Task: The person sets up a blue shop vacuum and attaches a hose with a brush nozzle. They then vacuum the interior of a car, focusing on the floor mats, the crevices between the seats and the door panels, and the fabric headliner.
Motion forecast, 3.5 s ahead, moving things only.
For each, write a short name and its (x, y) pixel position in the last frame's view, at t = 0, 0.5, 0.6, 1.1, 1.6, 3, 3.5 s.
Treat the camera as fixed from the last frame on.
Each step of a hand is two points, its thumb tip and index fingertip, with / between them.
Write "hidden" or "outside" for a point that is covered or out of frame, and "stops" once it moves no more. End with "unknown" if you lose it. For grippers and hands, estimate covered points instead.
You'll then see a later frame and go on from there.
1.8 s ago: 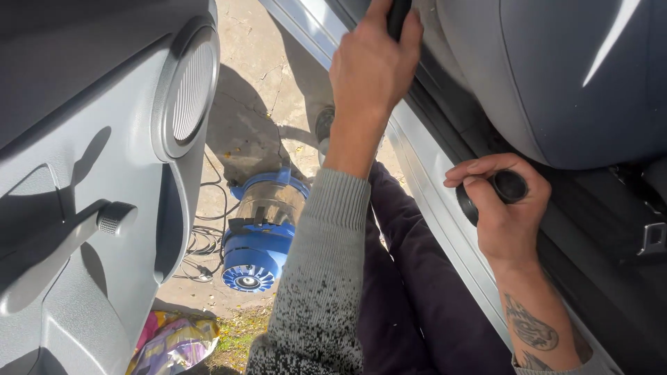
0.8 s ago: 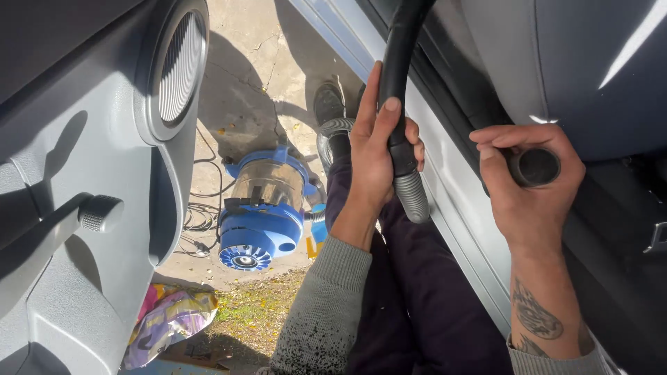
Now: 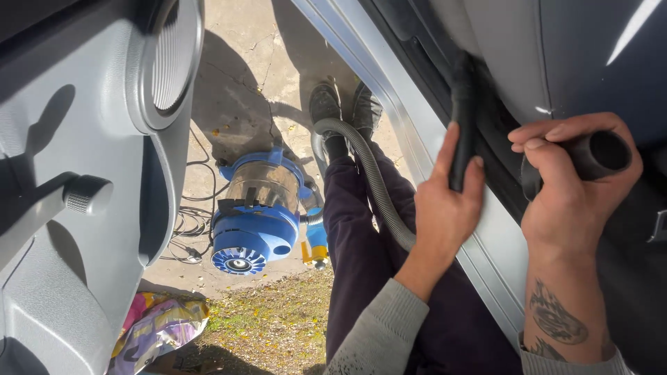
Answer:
vacuum hose with black curved handle: (461, 151) (471, 102) (476, 137) (384, 44) outside (350, 202) (343, 271)
round black brush nozzle: (578, 159) (565, 145) (565, 167) (553, 156) (544, 161) (490, 164) (446, 210)
left hand: (468, 146)/(438, 110) (475, 120)/(451, 72) (481, 142)/(460, 91) (396, 58)/(376, 8) outside (339, 239)/(334, 187) (317, 301)/(337, 261)
right hand: (539, 139)/(546, 139) (530, 138)/(540, 133) (530, 136)/(539, 133) (517, 137)/(522, 140) (508, 147)/(521, 148) (470, 167)/(478, 146) (432, 218)/(428, 213)

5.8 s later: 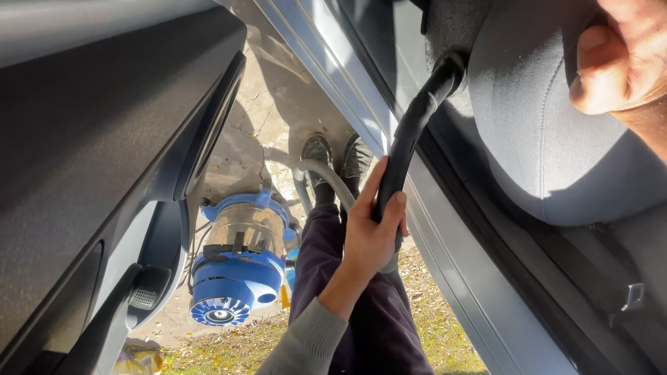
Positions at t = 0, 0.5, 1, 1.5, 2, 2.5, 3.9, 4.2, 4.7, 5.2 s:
vacuum hose with black curved handle: (398, 161) (393, 119) (393, 95) (401, 37) (390, 77) (401, 130) (396, 128) (401, 108) outside outside
round black brush nozzle: (451, 69) (461, 11) outside outside outside (456, 23) (456, 29) outside outside outside
left hand: (403, 187)/(386, 148) (400, 149)/(385, 106) (402, 122)/(385, 76) (407, 87)/(386, 43) (404, 114)/(382, 74) (410, 141)/(386, 99) (408, 160)/(385, 122) (405, 145)/(384, 101) outside outside

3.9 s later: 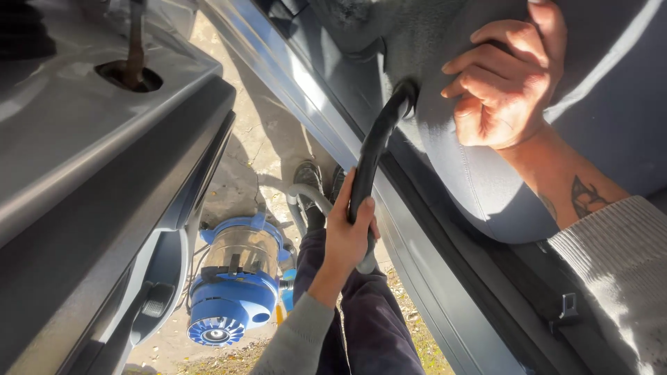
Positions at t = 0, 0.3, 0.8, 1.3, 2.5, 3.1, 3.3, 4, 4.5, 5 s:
vacuum hose with black curved handle: (366, 169) (367, 154) (389, 61) outside outside outside outside outside outside outside
round black brush nozzle: (406, 94) (418, 66) outside outside outside outside outside outside outside outside
left hand: (375, 195)/(357, 163) (370, 184)/(354, 148) (403, 85)/(393, 38) (440, 13)/outside outside outside outside outside outside outside
right hand: (465, 89)/(467, 98) (464, 80)/(470, 85) (477, 78)/(479, 81) (490, 79)/(480, 73) outside outside outside outside outside outside

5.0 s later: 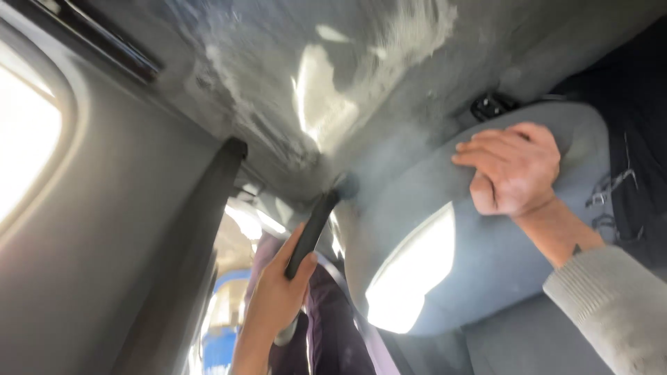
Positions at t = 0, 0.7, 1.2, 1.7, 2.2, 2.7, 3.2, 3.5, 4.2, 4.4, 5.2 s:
vacuum hose with black curved handle: (307, 240) (401, 158) (397, 156) (364, 183) (323, 209) (304, 197) (289, 235) (293, 204) (286, 188) (298, 170) (296, 159)
round black brush nozzle: (345, 185) (452, 108) (462, 115) (419, 135) (375, 164) (351, 155) (320, 187) (316, 166) (315, 153) (322, 140) (335, 130)
left hand: (321, 246)/(314, 212) (388, 192)/(397, 151) (393, 189)/(391, 149) (363, 204)/(362, 165) (329, 238)/(323, 203) (316, 213)/(310, 184) (293, 240)/(286, 219) (297, 207)/(291, 189) (289, 203)/(284, 189) (310, 177)/(304, 159) (308, 164)/(302, 148)
right hand: (483, 160)/(463, 155) (485, 161)/(467, 154) (486, 155)/(488, 124) (487, 155)/(480, 133) (483, 154)/(476, 136) (487, 155)/(476, 136) (489, 157)/(474, 136) (488, 157)/(473, 141) (486, 154)/(472, 141) stops

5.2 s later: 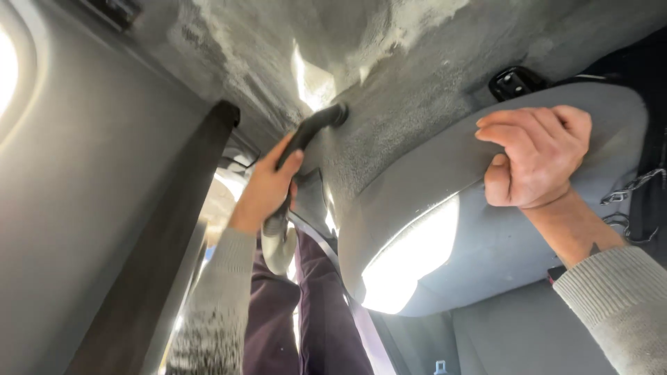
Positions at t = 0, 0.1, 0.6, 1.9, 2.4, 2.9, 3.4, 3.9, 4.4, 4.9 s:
vacuum hose with black curved handle: (295, 144) (304, 132) (324, 126) (321, 123) (359, 76) (375, 57) (353, 78) (338, 93) (306, 121) (276, 161)
round black brush nozzle: (338, 114) (342, 103) (364, 93) (376, 82) (420, 40) (443, 21) (409, 46) (395, 62) (357, 91) (324, 131)
left hand: (307, 150)/(302, 131) (319, 140)/(313, 119) (339, 135)/(331, 113) (331, 131)/(326, 105) (374, 79)/(369, 54) (380, 71)/(373, 44) (351, 103)/(343, 80) (340, 111)/(334, 88) (314, 135)/(311, 113) (287, 164)/(286, 143)
right hand: (504, 148)/(487, 132) (506, 148)/(488, 131) (505, 154)/(486, 139) (504, 145)/(486, 134) (506, 146)/(487, 131) (508, 146)/(490, 134) (498, 149)/(481, 142) (498, 149)/(479, 142) (494, 147)/(477, 143) (490, 150)/(475, 146)

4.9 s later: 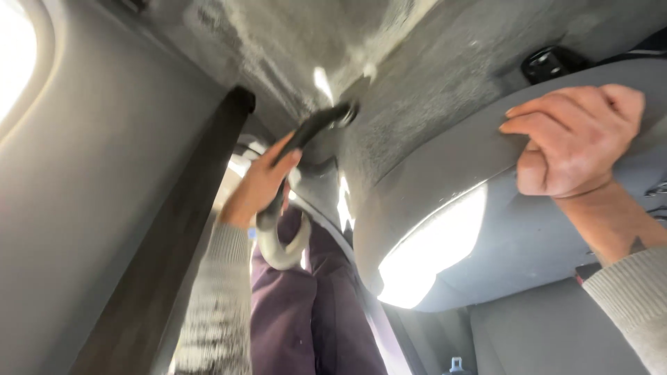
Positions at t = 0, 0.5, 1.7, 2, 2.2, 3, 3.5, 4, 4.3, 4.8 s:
vacuum hose with black curved handle: (295, 143) (298, 142) (317, 115) (372, 101) (319, 158) (390, 128) (370, 146) (378, 124) (456, 30) (422, 20)
round black brush nozzle: (346, 112) (356, 109) (390, 89) (453, 62) (389, 114) (465, 76) (450, 102) (442, 82) outside outside
left hand: (307, 146)/(306, 125) (305, 148)/(307, 122) (313, 127)/(320, 109) (366, 127)/(368, 92) (328, 174)/(331, 141) (392, 157)/(387, 118) (378, 165)/(378, 126) (392, 145)/(384, 114) (451, 55)/(440, 34) (424, 34)/(412, 22)
right hand: (533, 133)/(515, 129) (540, 127)/(519, 120) (545, 123)/(526, 120) (545, 123)/(525, 118) (546, 120)/(527, 116) (546, 120)/(525, 116) (575, 115)/(558, 109) (631, 76)/(606, 76) (624, 75)/(600, 77) (632, 58)/(601, 59)

